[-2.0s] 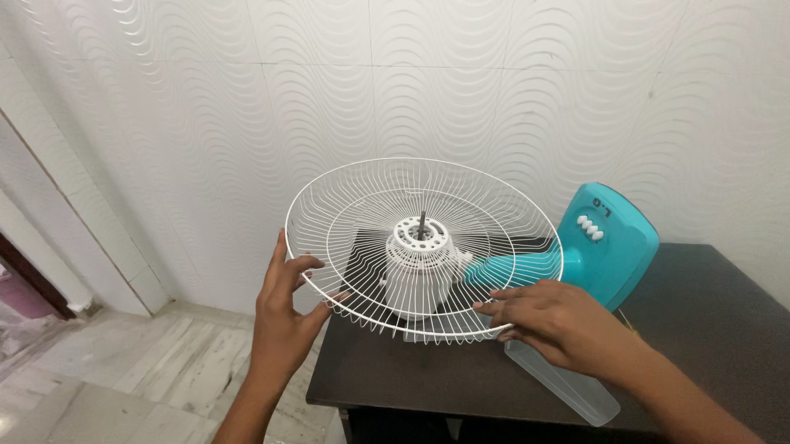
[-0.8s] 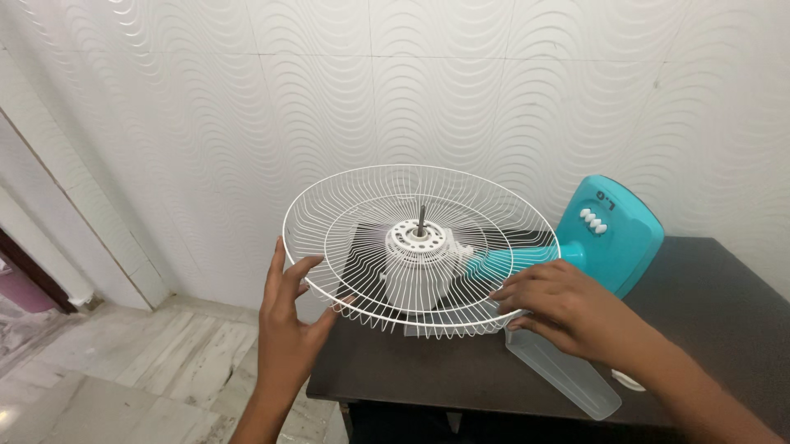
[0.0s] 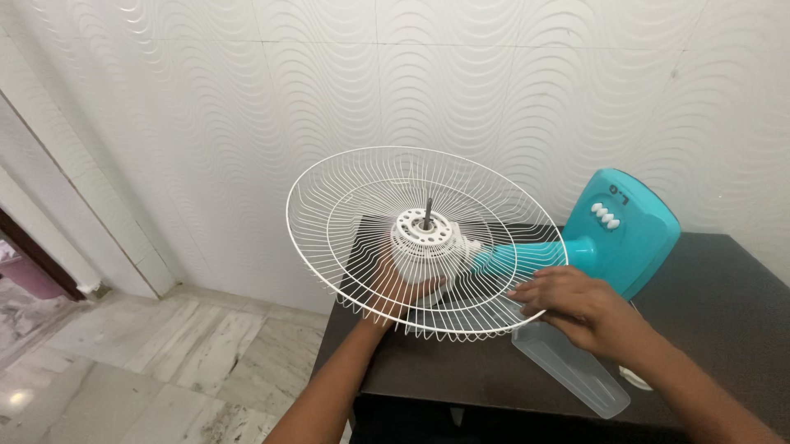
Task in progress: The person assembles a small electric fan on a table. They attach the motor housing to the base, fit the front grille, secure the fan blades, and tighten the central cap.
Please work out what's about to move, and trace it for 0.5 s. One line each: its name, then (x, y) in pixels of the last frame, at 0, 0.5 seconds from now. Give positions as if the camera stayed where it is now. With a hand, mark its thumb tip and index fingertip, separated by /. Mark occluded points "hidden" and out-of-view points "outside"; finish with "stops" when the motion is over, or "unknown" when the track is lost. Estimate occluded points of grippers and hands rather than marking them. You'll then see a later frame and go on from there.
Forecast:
right hand: (530, 320)/(520, 311) (549, 314)/(538, 313)

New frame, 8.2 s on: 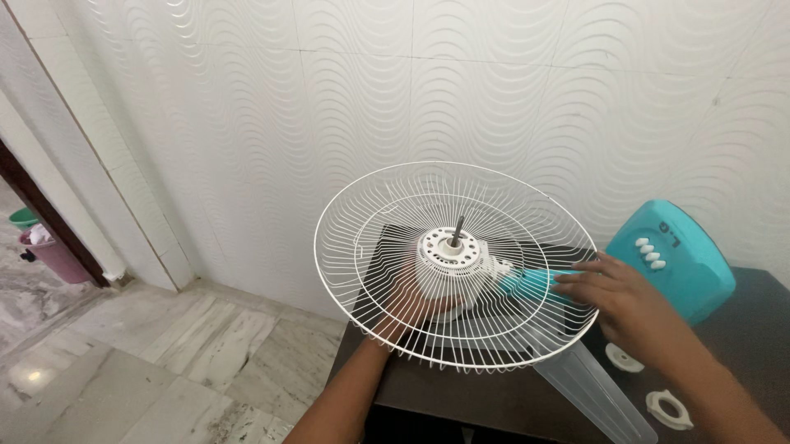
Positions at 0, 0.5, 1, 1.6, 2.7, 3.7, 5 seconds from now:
right hand: (592, 307)/(552, 286) (575, 315)/(544, 291) (597, 300)/(554, 281) (515, 349)/(471, 316) (527, 345)/(493, 323) (531, 349)/(500, 329) (538, 346)/(507, 333)

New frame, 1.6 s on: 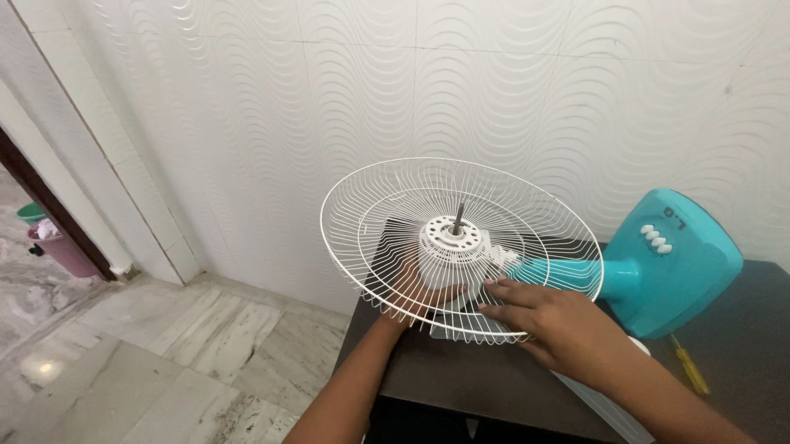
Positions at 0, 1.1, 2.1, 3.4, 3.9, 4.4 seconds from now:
right hand: (520, 339)/(477, 306) (533, 335)/(498, 313) (537, 338)/(505, 319) (544, 336)/(512, 322) (560, 319)/(530, 294) (598, 314)/(604, 249)

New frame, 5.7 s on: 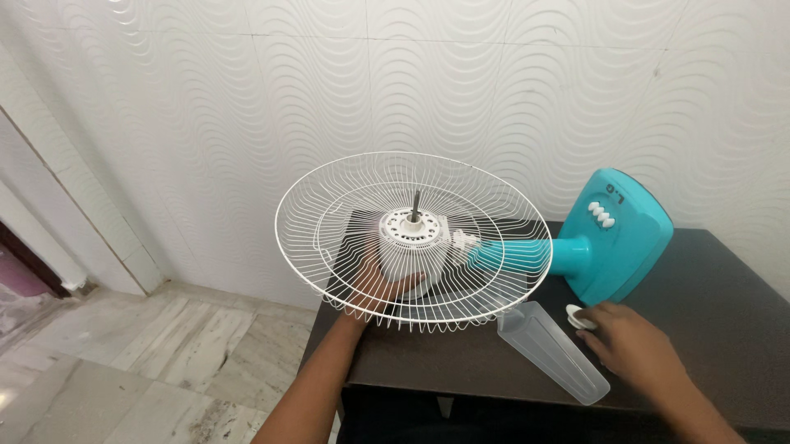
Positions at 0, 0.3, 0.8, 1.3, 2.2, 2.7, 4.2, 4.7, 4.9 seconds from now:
round white blade cap: (579, 317) (579, 317) (573, 316) (621, 234) (417, 191) (416, 194) (712, 347) stops
white plastic ring nut: (620, 358) (620, 358) (620, 358) (620, 358) (620, 358) (620, 358) (620, 358) (617, 280) (552, 211)
left hand: (430, 273)/(412, 234) (429, 272)/(413, 233) (425, 275)/(410, 238) (266, 236)/(253, 208) (405, 233)/(410, 200) (406, 237)/(413, 202) (393, 242)/(415, 200) (398, 241)/(415, 199) (400, 242)/(418, 202)
right hand: (581, 338)/(579, 318) (603, 344)/(609, 326) (588, 343)/(576, 311) (608, 251)/(612, 222) (421, 194)/(415, 183) (424, 197)/(417, 184) (639, 362)/(636, 341) (613, 297)/(605, 265) (549, 224)/(547, 197)

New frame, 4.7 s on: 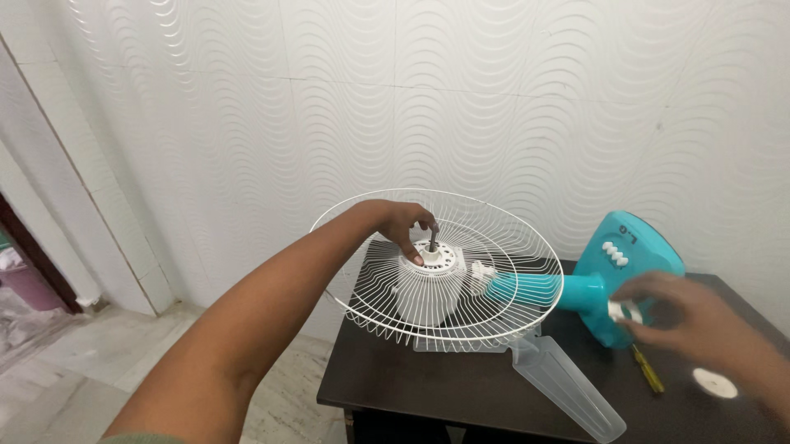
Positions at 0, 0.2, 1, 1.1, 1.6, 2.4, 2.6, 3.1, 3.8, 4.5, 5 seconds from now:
white plastic ring nut: (625, 312) (564, 242) (433, 245) (430, 247) (437, 245) (440, 249) stops
left hand: (414, 266)/(431, 228) (416, 267)/(433, 231) (422, 265)/(432, 235) (424, 261)/(432, 236) (425, 259)/(431, 233) (429, 256)/(438, 230) (430, 252)/(436, 228) (427, 248)/(433, 244) (429, 249)/(429, 245) (428, 253)/(435, 229) (429, 257)/(436, 222)
right hand: (621, 330)/(613, 299) (560, 256)/(558, 231) (440, 257)/(435, 235) (439, 256)/(434, 236) (440, 258)/(432, 233) (457, 254)/(438, 234) (453, 249)/(439, 234) (453, 250)/(440, 235) (448, 261)/(437, 234) (449, 233)/(448, 242) (449, 228)/(450, 244)

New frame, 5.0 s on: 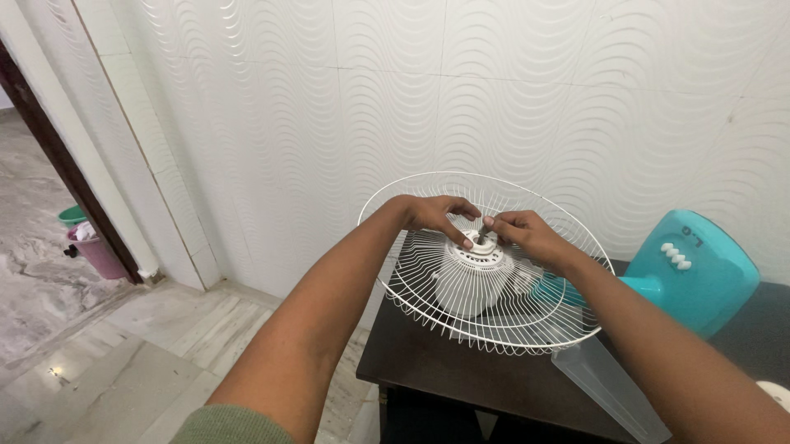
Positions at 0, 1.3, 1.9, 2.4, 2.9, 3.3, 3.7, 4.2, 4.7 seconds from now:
left hand: (463, 249)/(472, 214) (476, 236)/(476, 212) (469, 244)/(472, 211) (466, 252)/(472, 212) (464, 253)/(471, 211) (466, 246)/(473, 210) (468, 245)/(473, 208) (466, 246)/(470, 205) (461, 243)/(470, 204)

